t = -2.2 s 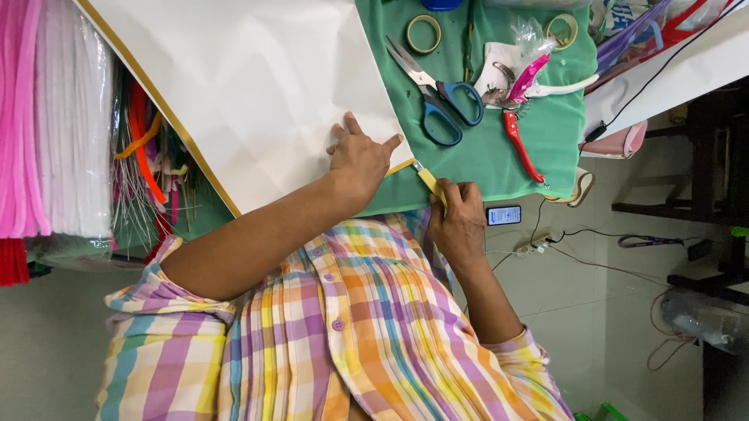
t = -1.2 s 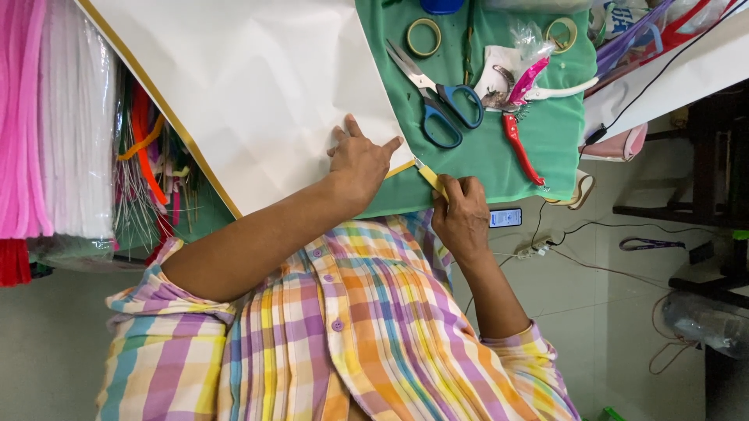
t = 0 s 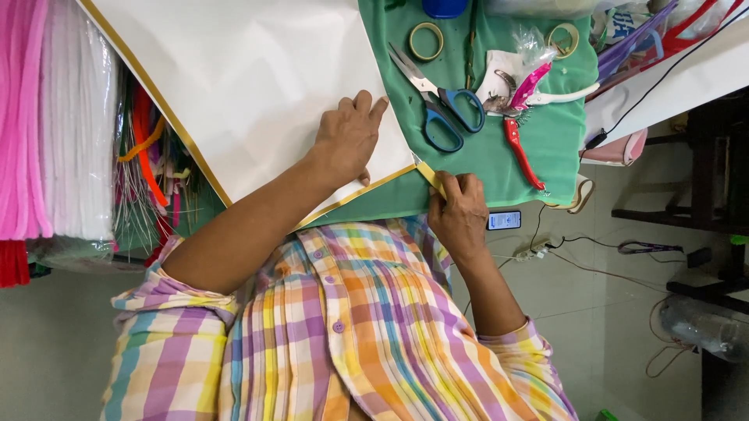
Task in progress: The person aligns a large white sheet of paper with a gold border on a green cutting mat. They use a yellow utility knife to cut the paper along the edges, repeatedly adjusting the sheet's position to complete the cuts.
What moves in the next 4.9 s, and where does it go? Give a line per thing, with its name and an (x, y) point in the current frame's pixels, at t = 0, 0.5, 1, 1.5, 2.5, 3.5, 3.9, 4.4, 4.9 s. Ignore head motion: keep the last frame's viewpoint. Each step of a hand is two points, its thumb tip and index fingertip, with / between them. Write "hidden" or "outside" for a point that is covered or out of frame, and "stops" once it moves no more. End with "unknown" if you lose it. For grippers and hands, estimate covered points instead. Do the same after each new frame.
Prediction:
white paper sheet with gold border: (254, 82) (254, 83) (254, 85) (254, 88) (248, 66) (268, 19) (235, 6) (225, 3) (216, 21)
yellow utility knife: (434, 179) (431, 173) (425, 159) (419, 145) (450, 72) (449, 86) stops
small dark green pipe-cleaner piece: hidden hidden hidden outside outside (277, 2) outside hidden hidden
left hand: (367, 178)/(381, 102) (366, 178)/(382, 102) (366, 179)/(382, 102) (366, 179)/(382, 101) (364, 183)/(382, 106) (373, 181)/(374, 119) (369, 184)/(370, 132) (363, 186)/(372, 126) (362, 186)/(369, 124)
right hand: (436, 190)/(438, 176) (432, 182)/(433, 169) (426, 169)/(427, 156) (416, 155)/(425, 144) (452, 89)/(462, 73) (289, 10)/(272, 7) (10, 45)/outside outside outside

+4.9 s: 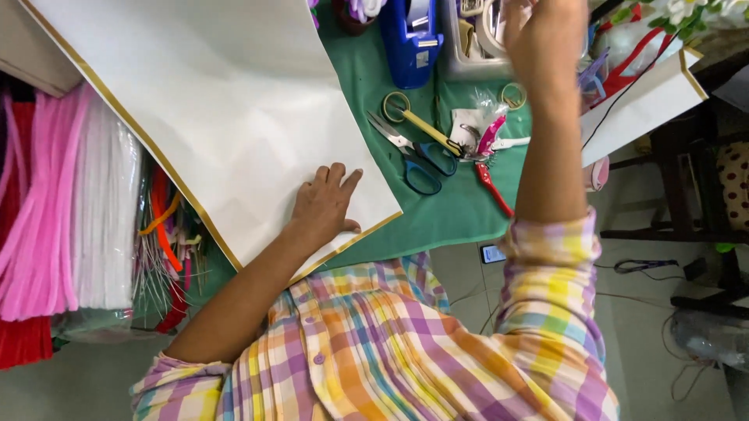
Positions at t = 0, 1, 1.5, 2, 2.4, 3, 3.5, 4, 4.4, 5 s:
white paper sheet with gold border: (222, 105) (223, 100) (224, 97) (229, 100) (225, 104) (252, 123) (252, 113) (270, 105) (270, 111) (272, 117)
left hand: (357, 230)/(358, 175) (357, 228)/(360, 175) (359, 230)/(357, 172) (357, 221)/(359, 173) (357, 225)/(357, 175) (356, 228)/(354, 185) (360, 228)/(356, 188) (318, 207)/(316, 187) (207, 184)/(151, 167) (160, 172)/(121, 151)
right hand: outside (420, 137)/(425, 124) (545, 107)/(536, 98) (518, 163)/(515, 162) (491, 180)/(493, 177) (396, 196)/(402, 188) (351, 121)/(362, 91) (359, 100)/(361, 100) (369, 110)/(370, 110) (385, 92)/(391, 82)

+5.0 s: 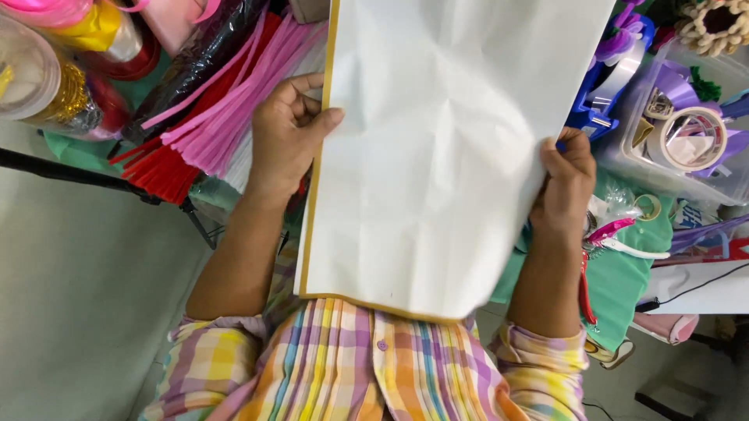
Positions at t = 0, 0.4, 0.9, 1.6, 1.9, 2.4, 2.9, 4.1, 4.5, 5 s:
white paper sheet with gold border: (445, 117) (429, 120) (423, 124) (424, 129) (423, 125) (430, 122) (435, 128) (434, 137) (430, 147) (421, 146)
left hand: (344, 114)/(329, 85) (340, 152)/(328, 128) (337, 152)/(326, 130) (338, 152)/(332, 137) (338, 151)/(331, 138) (341, 146)/(333, 137) (348, 153)/(339, 142) (346, 172)/(356, 151) (344, 171)/(355, 146) (338, 174)/(346, 147)
right hand: (542, 145)/(552, 139) (502, 171)/(501, 162) (469, 187)/(483, 164) (433, 194)/(443, 165) (490, 160)/(521, 143) (479, 180)/(476, 178) (473, 184)/(476, 185) (478, 176)/(478, 180) (487, 191)/(483, 182) (494, 188)/(489, 193)

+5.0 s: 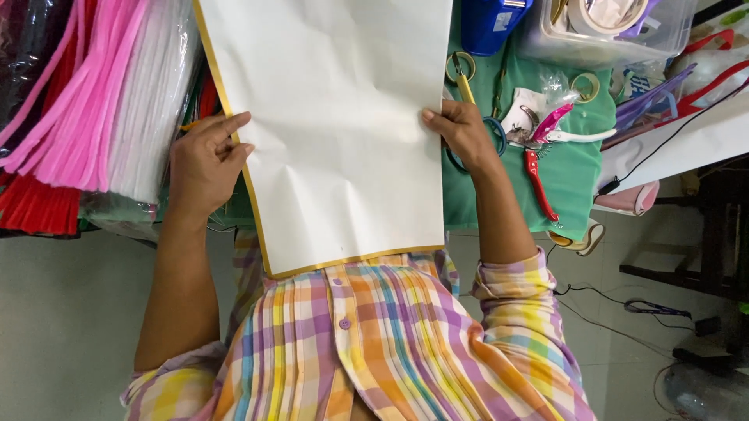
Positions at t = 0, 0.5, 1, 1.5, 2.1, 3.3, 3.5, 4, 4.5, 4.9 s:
left hand: (248, 146)/(245, 113) (247, 154)/(246, 121) (247, 155)/(247, 120) (249, 158)/(246, 118) (250, 161)/(246, 120) (252, 159)/(244, 116) stops
right hand: (428, 112)/(426, 120) (421, 110)/(418, 120) (427, 98)/(424, 110) (432, 85)/(431, 96) (429, 70)/(436, 87) (430, 153)/(428, 164) (426, 170)/(425, 182) (412, 189)/(417, 196) (436, 190)/(436, 203) (431, 194)/(437, 206)

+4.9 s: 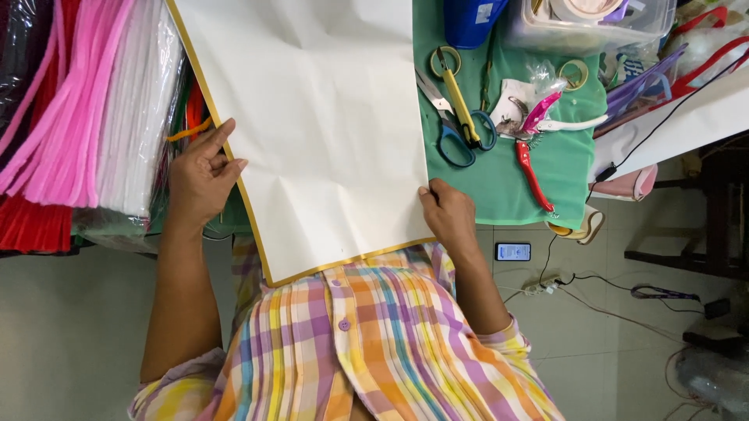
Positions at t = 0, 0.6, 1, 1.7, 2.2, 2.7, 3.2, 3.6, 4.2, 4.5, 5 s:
left hand: (239, 162)/(228, 120) (264, 145)/(233, 106) (246, 161)/(209, 131) (402, 159)/(408, 130) (406, 146)/(391, 161) (398, 155)/(393, 166) (267, 141)/(259, 135) (254, 160)/(231, 147) (255, 154)/(252, 170) (251, 149)/(248, 170) (248, 154)/(244, 160)
right hand: (423, 191)/(430, 202) (421, 176)/(430, 184) (431, 173)/(438, 177) (429, 171)/(441, 176) (397, 193)/(404, 178) (406, 204)/(405, 182) (438, 189)/(442, 177) (432, 153)/(426, 149) (438, 140)/(433, 143) (425, 133)/(434, 138) (421, 136)/(427, 147)

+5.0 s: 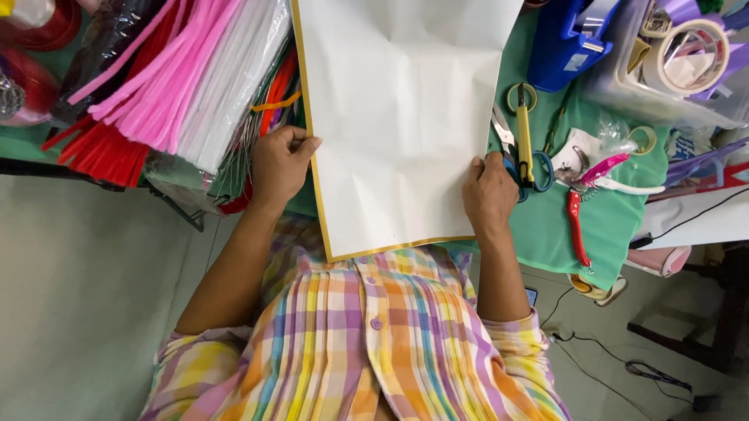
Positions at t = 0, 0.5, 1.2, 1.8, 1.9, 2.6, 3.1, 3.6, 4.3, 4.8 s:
white paper sheet with gold border: (400, 84) (396, 88) (391, 91) (394, 91) (395, 94) (397, 86) (393, 92) (387, 93) stops
left hand: (318, 138)/(311, 142) (397, 144)/(399, 133) (452, 171)/(457, 131) (450, 172)/(457, 132) (449, 172)/(457, 131) (336, 110)/(299, 77) (323, 106)/(307, 72) (470, 157)/(474, 132) (471, 149)/(472, 104) (474, 142)/(469, 90)
right hand: (480, 160)/(483, 173) (477, 159)/(482, 168) (477, 171)/(484, 177) (465, 182)/(472, 161) (465, 181)/(475, 158) (465, 180)/(472, 158) (462, 180)/(469, 157) (461, 181)/(470, 157) (459, 186)/(478, 160) (477, 212)/(487, 187)

